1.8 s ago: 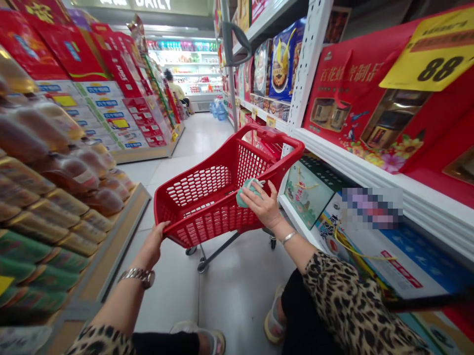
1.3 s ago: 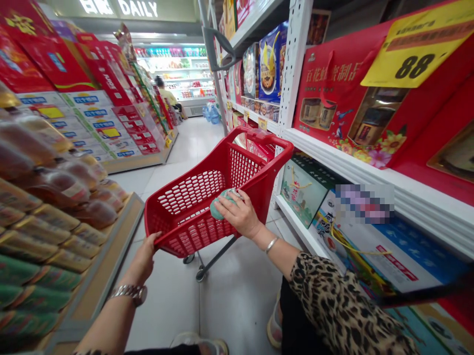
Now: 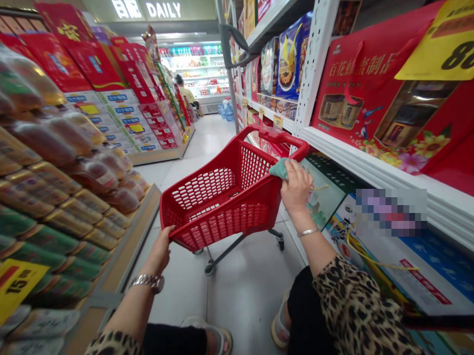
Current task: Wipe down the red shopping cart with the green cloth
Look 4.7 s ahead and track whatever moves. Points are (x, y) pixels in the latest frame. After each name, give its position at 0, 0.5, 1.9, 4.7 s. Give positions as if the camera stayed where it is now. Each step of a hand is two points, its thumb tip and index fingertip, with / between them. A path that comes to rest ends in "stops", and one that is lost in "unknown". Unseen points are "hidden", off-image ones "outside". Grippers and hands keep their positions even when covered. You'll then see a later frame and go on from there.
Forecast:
red shopping cart: (230, 195) (231, 191) (239, 193) hidden
green cloth: (281, 170) (251, 185) (225, 231) (225, 221)
left hand: (173, 224)/(176, 227) (182, 230)/(182, 224) (178, 229)/(179, 229) unknown
right hand: (288, 178)/(284, 161) (259, 190)/(250, 179) (228, 237)/(218, 238) (223, 226)/(218, 223)

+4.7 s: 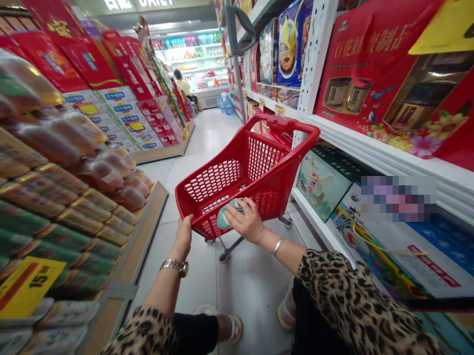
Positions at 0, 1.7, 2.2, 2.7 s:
green cloth: (230, 214) (259, 201) (220, 230) (239, 216)
right hand: (228, 219)/(223, 216) (261, 202)/(254, 199) (217, 237)/(215, 238) (237, 220)/(234, 221)

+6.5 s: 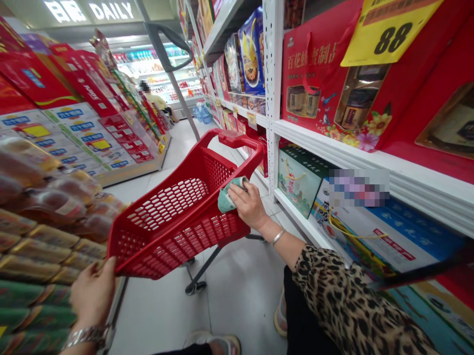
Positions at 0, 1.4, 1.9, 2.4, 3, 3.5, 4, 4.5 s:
red shopping cart: (189, 212) (171, 216) (163, 219) (166, 223) (184, 228) (200, 225) (213, 228) (227, 229)
green cloth: (230, 195) (228, 216) (204, 219) (226, 199) (221, 199) (227, 222) (214, 242) (211, 266)
left hand: (120, 257)/(115, 261) (151, 244)/(147, 252) (124, 247)/(129, 256) (139, 252)/(145, 266) (178, 247)/(181, 248) (168, 290)/(159, 273) (172, 299)/(172, 280) (184, 300)/(182, 275)
right hand: (235, 198)/(225, 191) (227, 218)/(222, 219) (203, 226)/(196, 223) (234, 202)/(222, 191) (231, 199)/(217, 188) (235, 227)/(221, 221) (223, 237)/(211, 231) (220, 260)/(206, 256)

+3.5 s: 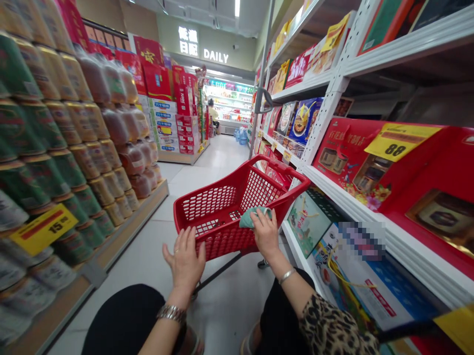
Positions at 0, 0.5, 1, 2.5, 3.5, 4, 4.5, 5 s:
red shopping cart: (236, 210) (244, 215) (254, 220) (256, 223) (237, 218) (234, 219) (226, 218) (214, 217)
green cloth: (253, 217) (242, 225) (235, 240) (272, 230) (263, 220) (262, 225) (281, 227) (286, 225)
left hand: (200, 242)/(196, 229) (198, 251)/(201, 239) (208, 255)/(210, 239) (203, 250)/(204, 246) (179, 227)/(182, 214) (226, 224)/(230, 228) (214, 216)/(215, 224) unknown
right hand: (257, 223)/(249, 214) (249, 224)/(243, 216) (242, 239)/(233, 232) (284, 233)/(270, 223) (272, 217)/(263, 215) (268, 225)/(255, 223) (286, 231)/(275, 229) (297, 230)/(284, 218)

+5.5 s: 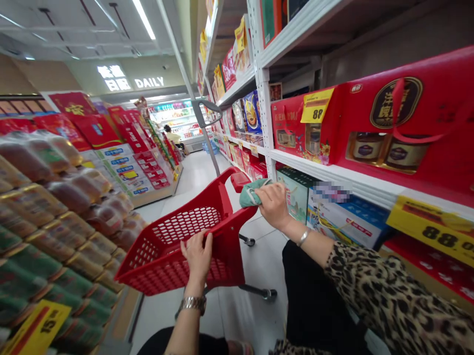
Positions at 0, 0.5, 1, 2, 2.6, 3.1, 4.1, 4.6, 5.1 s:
red shopping cart: (193, 240) (191, 242) (189, 245) (183, 246) (180, 244) (188, 239) (207, 229) (213, 226) (214, 228)
green cloth: (253, 193) (248, 198) (246, 200) (231, 229) (223, 227) (230, 210) (228, 215) (206, 236) (222, 227)
left hand: (208, 235)/(211, 232) (202, 241)/(202, 238) (200, 243)/(201, 239) (197, 245)/(197, 243) (161, 241)/(168, 255) unknown
right hand: (260, 195)/(252, 192) (252, 206)/(249, 201) (249, 207)/(247, 188) (232, 234)/(225, 232) (230, 223)/(219, 227) (235, 206)/(224, 206) (232, 215)/(223, 216) (206, 245)/(198, 245) (227, 232)/(218, 233)

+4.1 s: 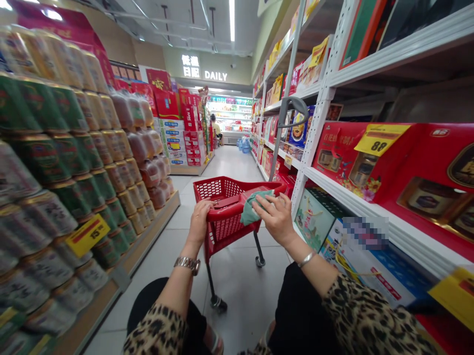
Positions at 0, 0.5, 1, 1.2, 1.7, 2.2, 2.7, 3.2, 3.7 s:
green cloth: (254, 207) (232, 217) (248, 215) (259, 211) (250, 209) (249, 205) (255, 196) stops
right hand: (258, 209)/(250, 206) (230, 224)/(224, 221) (250, 222)/(243, 218) (267, 215)/(258, 209) (260, 212)/(252, 203) (257, 209)/(251, 199) (258, 194)/(260, 182) (252, 214)/(247, 198) (258, 207)/(248, 195)

